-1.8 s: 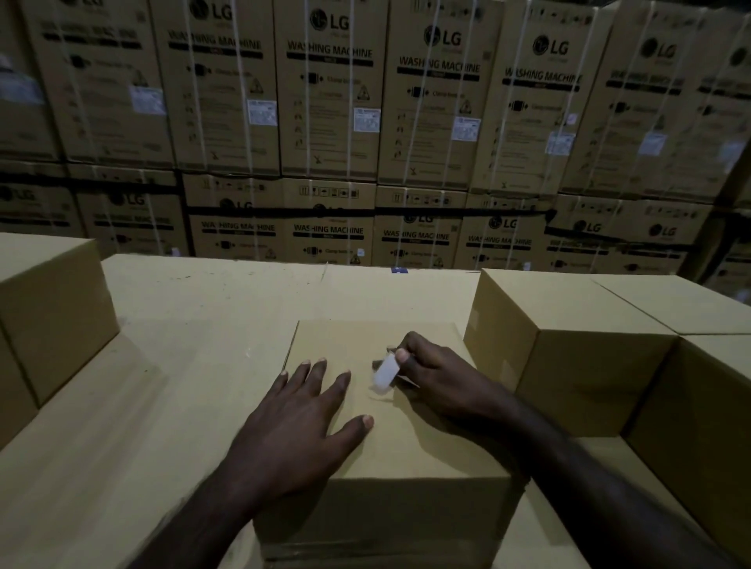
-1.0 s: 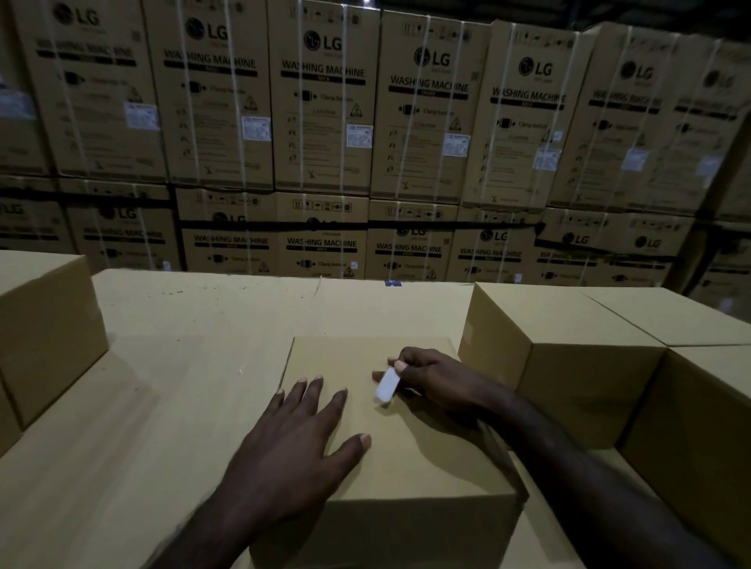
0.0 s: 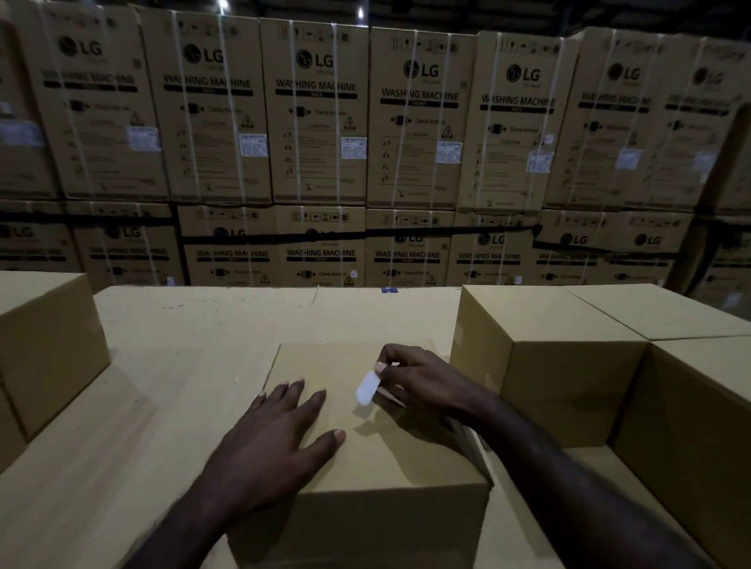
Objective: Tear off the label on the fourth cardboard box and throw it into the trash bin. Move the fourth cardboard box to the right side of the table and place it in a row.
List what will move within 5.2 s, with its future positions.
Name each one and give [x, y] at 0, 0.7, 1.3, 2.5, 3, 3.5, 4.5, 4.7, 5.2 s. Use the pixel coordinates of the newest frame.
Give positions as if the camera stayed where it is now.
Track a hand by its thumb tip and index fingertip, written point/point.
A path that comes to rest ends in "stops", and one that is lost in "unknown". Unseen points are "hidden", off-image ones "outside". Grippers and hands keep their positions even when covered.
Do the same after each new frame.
small white label: [367, 387] [429, 382] [601, 451] outside outside outside outside hidden hidden
left hand: [342, 429]/[328, 377] [420, 424]/[392, 351] [579, 470]/[543, 363] outside outside outside outside outside [466, 496]/[439, 397]
right hand: [377, 362]/[375, 377] [445, 392]/[442, 373] [619, 447]/[631, 442] outside outside outside outside outside [514, 456]/[507, 416]

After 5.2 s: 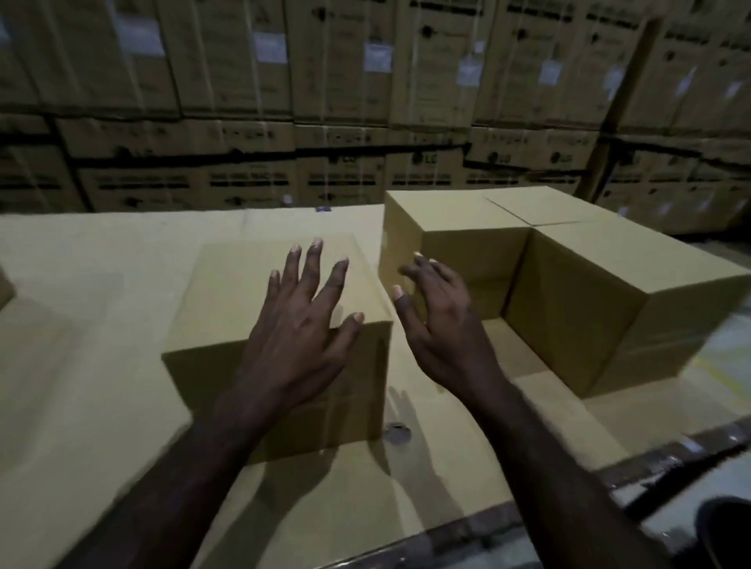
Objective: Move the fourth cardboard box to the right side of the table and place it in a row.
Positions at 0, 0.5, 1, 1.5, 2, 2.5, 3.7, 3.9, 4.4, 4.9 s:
plain cardboard box: [282, 346] [308, 343] [329, 346] [424, 343] [492, 348] [492, 339] [515, 322] [520, 321] [532, 317] [532, 317]
left hand: [360, 314]/[342, 251] [241, 320]/[220, 290] [274, 320]/[250, 275] [409, 312]/[379, 252] [538, 310]/[495, 262] [577, 299]/[510, 260] [587, 283]/[518, 256] [580, 285]/[516, 255] [562, 272]/[501, 234] [309, 324]/[257, 241]
right hand: [398, 287]/[399, 266] [329, 302]/[344, 288] [342, 291]/[356, 271] [479, 295]/[487, 282] [591, 297]/[590, 287] [599, 293]/[590, 288] [595, 286]/[589, 282] [596, 285]/[590, 281] [577, 261]/[567, 257] [386, 263]/[391, 251]

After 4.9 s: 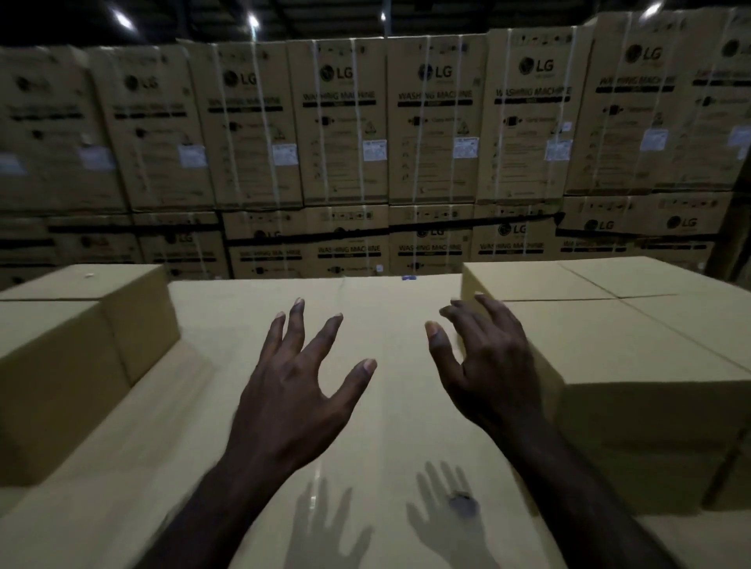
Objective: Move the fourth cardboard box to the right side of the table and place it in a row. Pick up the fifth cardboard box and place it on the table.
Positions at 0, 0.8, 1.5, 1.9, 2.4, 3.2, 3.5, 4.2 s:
plain cardboard box: [49, 385] [49, 385] [49, 385] [1, 397] outside [18, 379] [95, 354] [296, 312]
orange and white label: hidden outside outside outside outside outside [68, 278] [280, 236]
left hand: [369, 364]/[341, 304] [60, 345]/[41, 306] outside outside outside outside outside/[12, 284] [245, 256]/[238, 244]
right hand: [436, 324]/[445, 316] [122, 319]/[150, 314] outside/[18, 320] outside outside outside/[4, 315] [56, 301]/[88, 288] [301, 259]/[314, 245]

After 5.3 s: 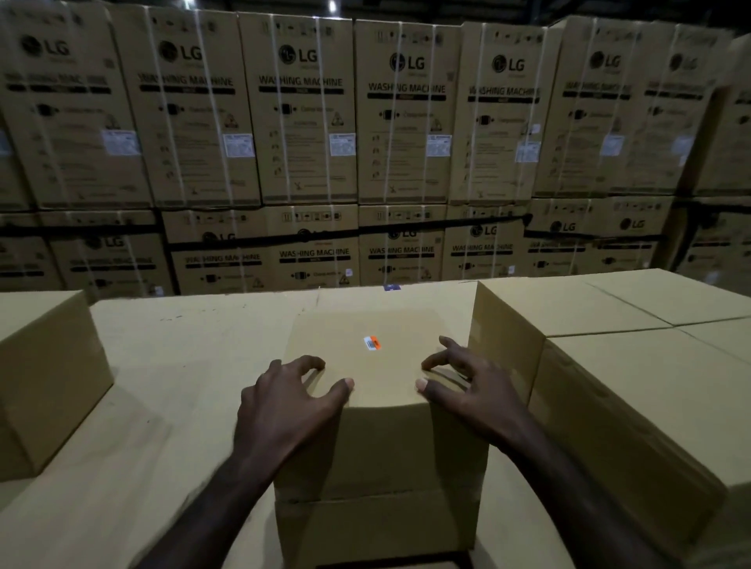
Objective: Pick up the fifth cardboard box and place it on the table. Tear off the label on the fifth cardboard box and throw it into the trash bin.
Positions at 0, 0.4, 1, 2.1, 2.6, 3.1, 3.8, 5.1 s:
plain cardboard box: [378, 432] [386, 447] stops
orange and white label: [372, 343] [378, 361] [376, 365] [375, 368] [390, 367] [401, 374] [386, 375] [418, 369]
left hand: [354, 377]/[323, 360] [361, 409]/[328, 381] [367, 388]/[346, 355] [366, 389]/[347, 354] [361, 387]/[346, 354] [361, 387]/[345, 355] [361, 387]/[345, 355] [364, 377]/[348, 347]
right hand: [414, 383]/[419, 365] [425, 409]/[427, 389] [392, 364]/[390, 349] [380, 351]/[374, 354] [388, 348]/[383, 354] [397, 351]/[390, 353] [381, 350]/[377, 354] [415, 338]/[414, 347]

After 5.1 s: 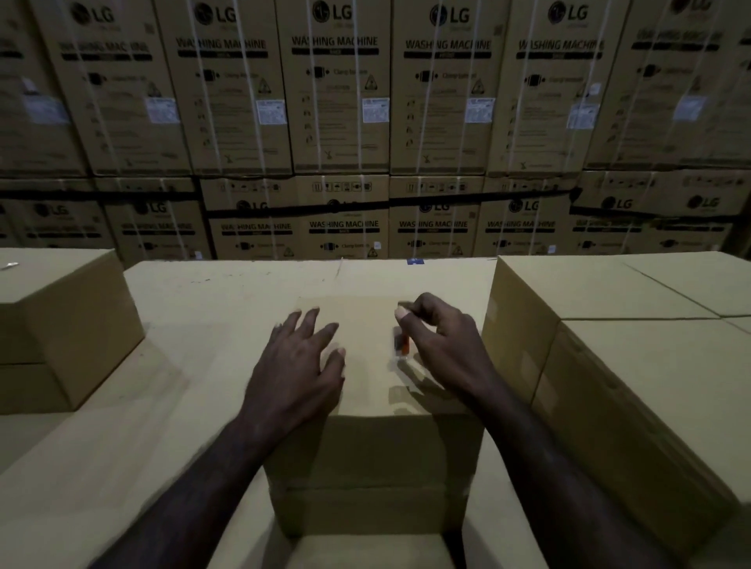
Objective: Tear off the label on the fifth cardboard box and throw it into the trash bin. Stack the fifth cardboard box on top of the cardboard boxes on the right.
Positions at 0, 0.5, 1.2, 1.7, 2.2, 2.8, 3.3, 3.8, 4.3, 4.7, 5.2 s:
orange and white label: [401, 343] [488, 389] outside hidden hidden outside outside hidden hidden hidden hidden
left hand: [345, 347]/[337, 316] [421, 386]/[406, 305] outside unknown
right hand: [400, 310]/[400, 320] [486, 350]/[493, 359] outside unknown

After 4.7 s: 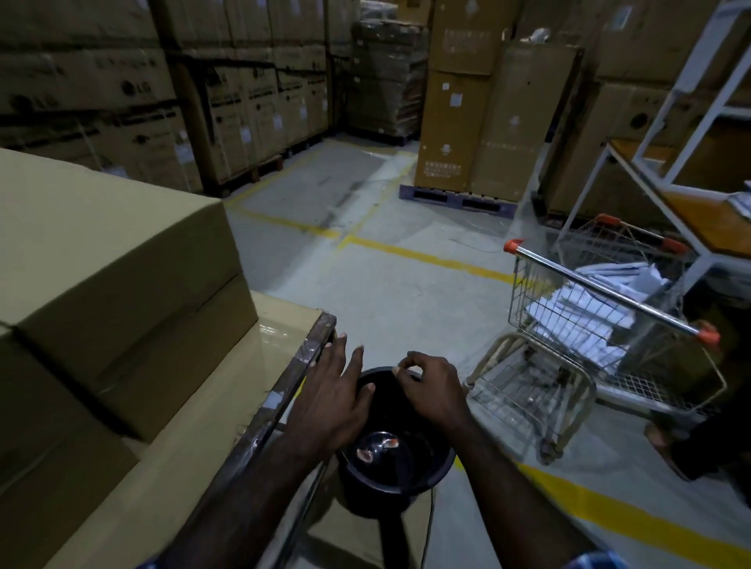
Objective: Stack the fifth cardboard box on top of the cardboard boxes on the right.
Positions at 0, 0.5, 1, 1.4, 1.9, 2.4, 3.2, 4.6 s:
left hand: [372, 377]/[358, 338] [322, 409]/[276, 331] unknown
right hand: [397, 367]/[401, 373] [344, 370]/[343, 362] unknown

